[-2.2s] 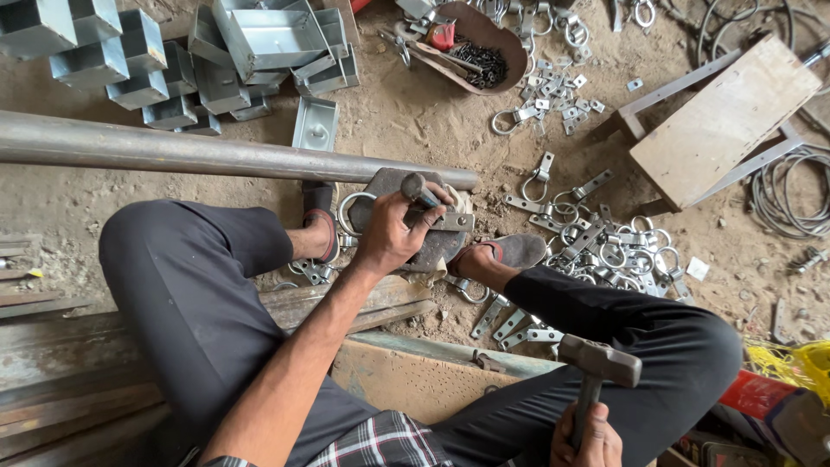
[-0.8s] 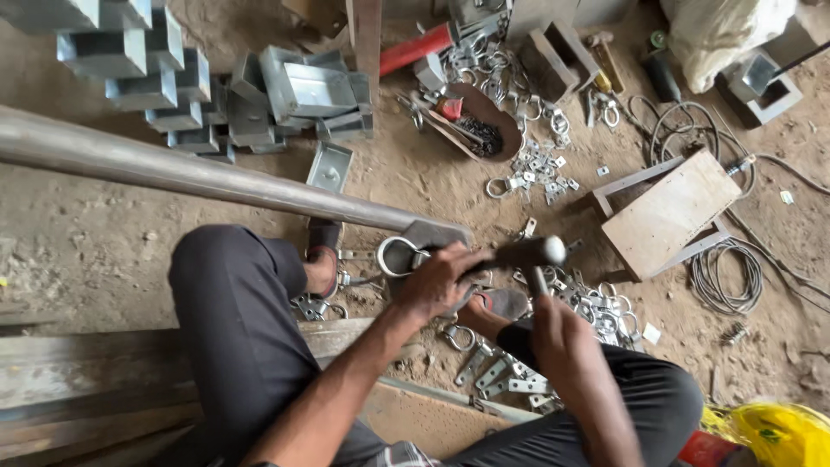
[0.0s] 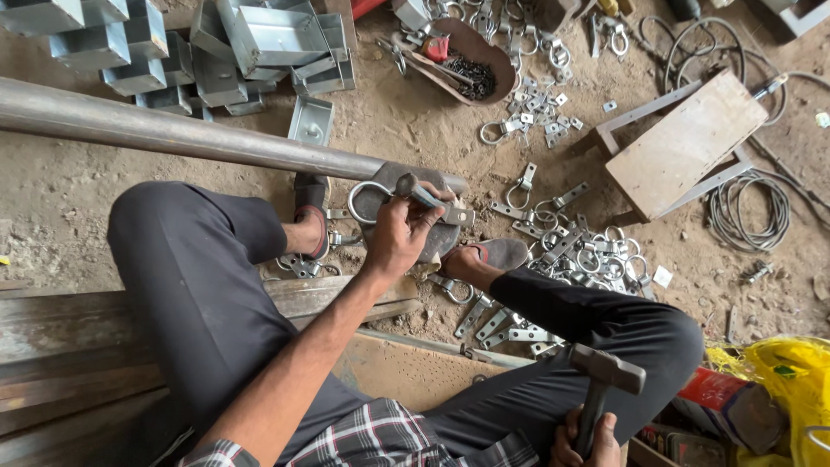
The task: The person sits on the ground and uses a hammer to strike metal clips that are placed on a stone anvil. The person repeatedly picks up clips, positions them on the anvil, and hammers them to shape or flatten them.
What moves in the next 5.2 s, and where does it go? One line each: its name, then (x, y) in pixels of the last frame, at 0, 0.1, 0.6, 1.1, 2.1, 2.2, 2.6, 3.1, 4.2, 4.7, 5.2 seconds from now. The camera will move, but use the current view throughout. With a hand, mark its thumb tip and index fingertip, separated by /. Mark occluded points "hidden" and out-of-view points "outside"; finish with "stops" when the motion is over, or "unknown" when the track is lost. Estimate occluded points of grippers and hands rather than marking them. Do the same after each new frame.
small steel sledge hammer: (600, 388) (596, 387) (597, 385) (576, 378) (681, 278) (514, 221) (567, 345) (573, 347) outside (570, 333) (573, 362)
steel punch with mushroomed head: (419, 193) (418, 196) (429, 193) (436, 199) (458, 214) (462, 212) (440, 192) (441, 187) (450, 217) (438, 193) (421, 189)
metal strap clip with ring: (414, 211) (414, 211) (420, 207) (416, 210) (403, 219) (402, 219) (413, 213) (421, 208) (405, 226) (411, 213) (415, 209)
left hand: (440, 209)/(440, 196) (441, 208)/(440, 196) (449, 205)/(447, 201) (454, 212)/(453, 201) (463, 223)/(464, 205) (470, 225)/(465, 205) (453, 200)/(456, 195) (457, 198)/(459, 196) (459, 222)/(458, 197) (452, 202)/(455, 198) (440, 203)/(440, 197)
right hand: (617, 414)/(575, 431) (615, 413)/(572, 430) (617, 416)/(574, 435) (597, 407)/(560, 433) (547, 255)/(531, 299) (510, 254)/(515, 271) (583, 383)/(557, 388) (584, 366)/(553, 397) (637, 269)/(589, 274) (579, 360)/(552, 391) (583, 389)/(553, 414)

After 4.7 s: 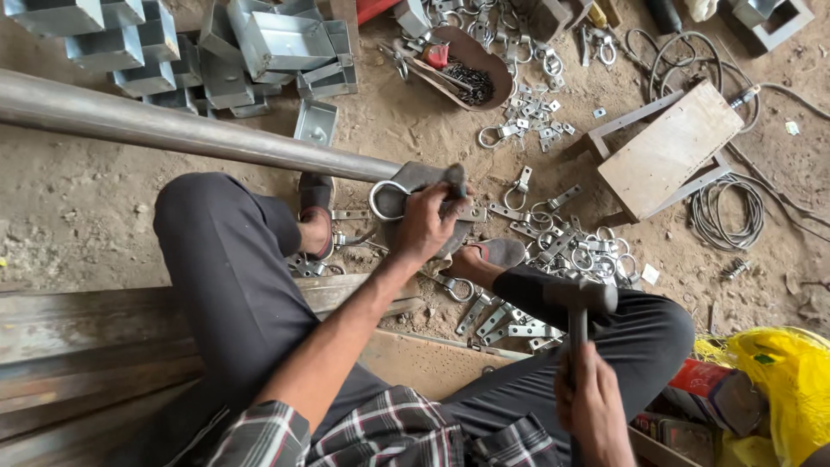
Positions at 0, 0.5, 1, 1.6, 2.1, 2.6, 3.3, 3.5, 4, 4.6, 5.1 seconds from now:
small steel sledge hammer: (578, 317) (581, 346) (579, 343) (576, 341) (573, 336) (790, 306) (597, 359) (606, 345) (592, 336) (811, 258) (582, 319)
steel punch with mushroomed head: (453, 188) (438, 184) (448, 186) (454, 190) (461, 194) (469, 206) (446, 173) (447, 176) (458, 180) (463, 200) (457, 189)
metal strap clip with ring: (427, 208) (433, 202) (441, 199) (442, 199) (433, 202) (419, 205) (436, 198) (434, 197) (432, 194) (416, 202) (438, 205)
left hand: (467, 196)/(467, 193) (458, 195)/(455, 191) (469, 200)/(465, 192) (473, 201)/(469, 193) (472, 207)/(470, 193) (475, 215)/(474, 201) (458, 184)/(460, 179) (464, 185)/(464, 183) (472, 191)/(469, 181) (469, 205)/(470, 188) (469, 200)/(468, 198)
right hand: (589, 341)/(563, 372) (591, 370)/(563, 396) (588, 362)/(562, 392) (587, 359)/(562, 392) (584, 351)/(555, 375) (653, 259)/(631, 265) (614, 381)/(576, 400) (619, 373)/(580, 390) (606, 357)/(573, 387) (598, 254)/(582, 277) (600, 349)/(570, 376)

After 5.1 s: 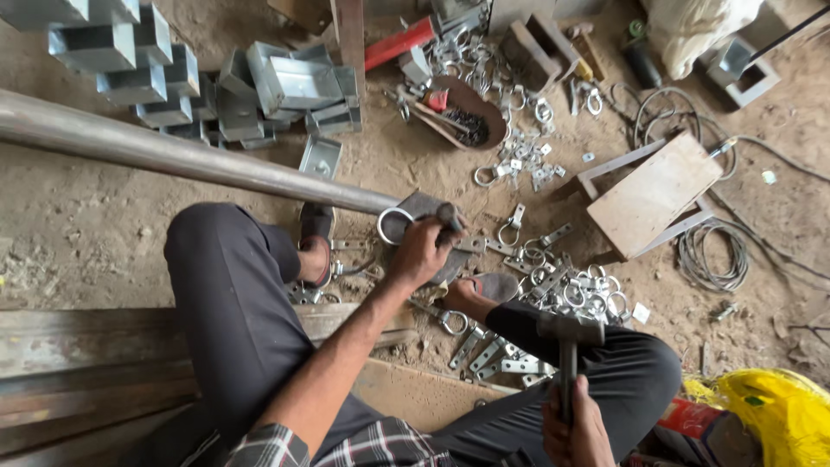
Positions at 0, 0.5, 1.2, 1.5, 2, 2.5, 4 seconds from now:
small steel sledge hammer: (568, 350) (574, 370) (575, 368) (578, 367) (577, 366) (579, 364) (560, 250)
steel punch with mushroomed head: (449, 222) (438, 206) (449, 207) (451, 206) (453, 207) (454, 208) (474, 220)
left hand: (460, 232)/(460, 230) (449, 218)/(452, 214) (462, 222)/(460, 218) (463, 221)/(462, 217) (466, 223)/(463, 217) (466, 223)/(465, 217) (477, 229)/(477, 216)
right hand: (586, 380)/(558, 407) (597, 400)/(559, 423) (600, 402)/(559, 422) (603, 399)/(561, 419) (603, 397)/(562, 418) (605, 396)/(562, 417) (558, 283)/(542, 313)

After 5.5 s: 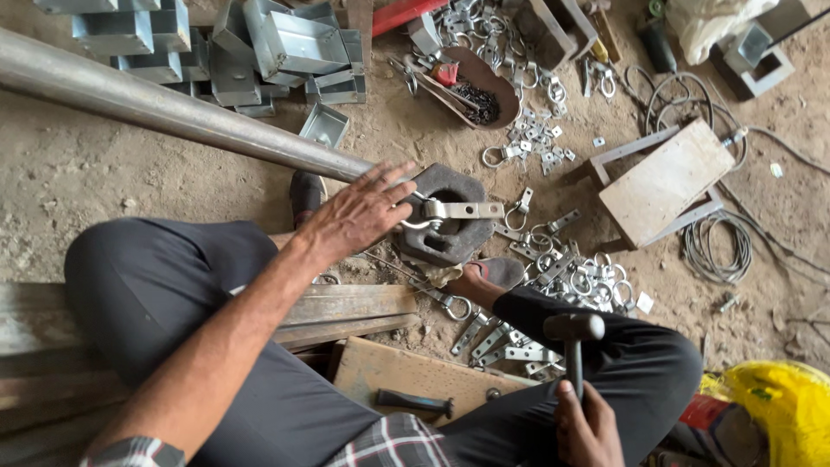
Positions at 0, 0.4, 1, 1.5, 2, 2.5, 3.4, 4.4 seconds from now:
small steel sledge hammer: (573, 349) (530, 298) (493, 228) (625, 213) (572, 263) (546, 230) (606, 367) (599, 360)
left hand: (384, 204)/(397, 204) (401, 222)/(390, 223) (399, 228)/(397, 230) (401, 205)/(398, 224) (389, 234)/(394, 232) (398, 234)/(398, 229) (388, 189)/(382, 198) (418, 361)/(418, 354)
right hand: (563, 379)/(556, 394) (527, 328)/(521, 346) (490, 261)/(477, 279) (610, 271)/(572, 288) (573, 306)/(542, 322) (539, 266)/(527, 291) (615, 391)/(588, 414) (608, 381)/(581, 405)

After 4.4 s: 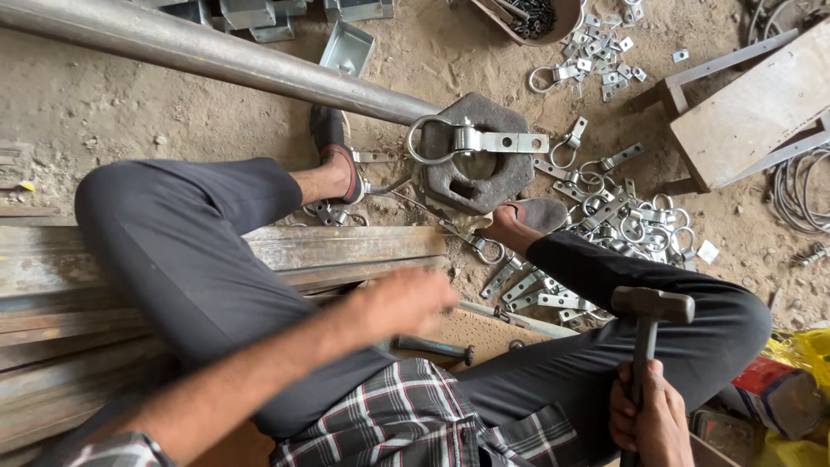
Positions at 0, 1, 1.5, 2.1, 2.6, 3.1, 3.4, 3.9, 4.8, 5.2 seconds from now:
small steel sledge hammer: (647, 328) (634, 333) (624, 333) (616, 333) (633, 327) (629, 327) (630, 324) (631, 324) (622, 322) (606, 251)
steel punch with mushroomed head: (433, 348) (495, 148) (509, 107) (525, 119) (529, 128) (536, 128) (526, 140) (522, 137) (536, 162) (516, 163)
metal strap clip with ring: (476, 140) (476, 140) (480, 142) (471, 141) (475, 144) (468, 146) (463, 154) (463, 157) (453, 156) (450, 157)
left hand: (439, 320)/(439, 313) (497, 182)/(501, 163) (514, 129)/(522, 116) (526, 139)/(528, 128) (529, 146)/(536, 134) (527, 151)/(545, 116) (518, 169)/(535, 136) (518, 167)/(530, 154) (528, 169)/(530, 163) (518, 175)/(518, 166)
right hand: (656, 353)/(620, 375) (644, 364)/(607, 390) (632, 382)/(602, 390) (627, 365)/(593, 392) (644, 355)/(603, 382) (640, 354)/(601, 383) (640, 354)/(602, 382) (642, 352)/(605, 381) (625, 355)/(598, 379) (607, 294)/(594, 324)

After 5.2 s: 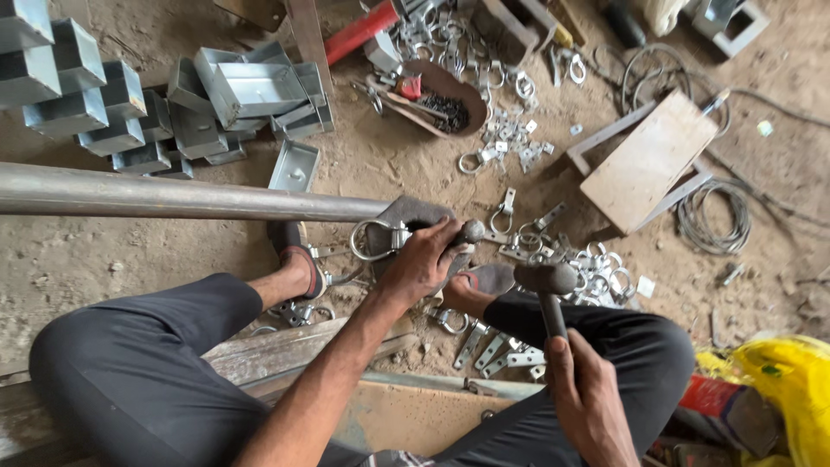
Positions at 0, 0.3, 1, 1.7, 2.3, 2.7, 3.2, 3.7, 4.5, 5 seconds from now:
small steel sledge hammer: (549, 300) (768, 302) (623, 366) (617, 372) (607, 360) (534, 313) (524, 228) (609, 373) (614, 385) (603, 376)
steel punch with mushroomed head: (462, 236) (459, 234) (435, 230) (421, 212) (457, 229) (462, 229) (466, 231) (426, 218) (443, 215) (450, 213)
metal strap clip with ring: (409, 236) (404, 235) (401, 235) (417, 228) (410, 229) (409, 236) (412, 233) (412, 237) (425, 229) (419, 228)
left hand: (466, 244)/(466, 236) (459, 233)/(463, 227) (447, 227)/(456, 216) (438, 216)/(441, 215) (461, 233)/(464, 225) (465, 239)/(470, 222) (469, 234)/(472, 232) (442, 219)/(450, 216) (454, 217)/(463, 209) (459, 223)/(466, 218)
right hand: (557, 338)/(554, 366) (717, 334)/(670, 316) (623, 407)/(599, 410) (629, 413)/(598, 431) (614, 397)/(590, 418) (536, 347)/(527, 373) (513, 271)/(516, 288) (620, 388)/(594, 407) (621, 412)/(589, 430) (628, 410)/(587, 441)

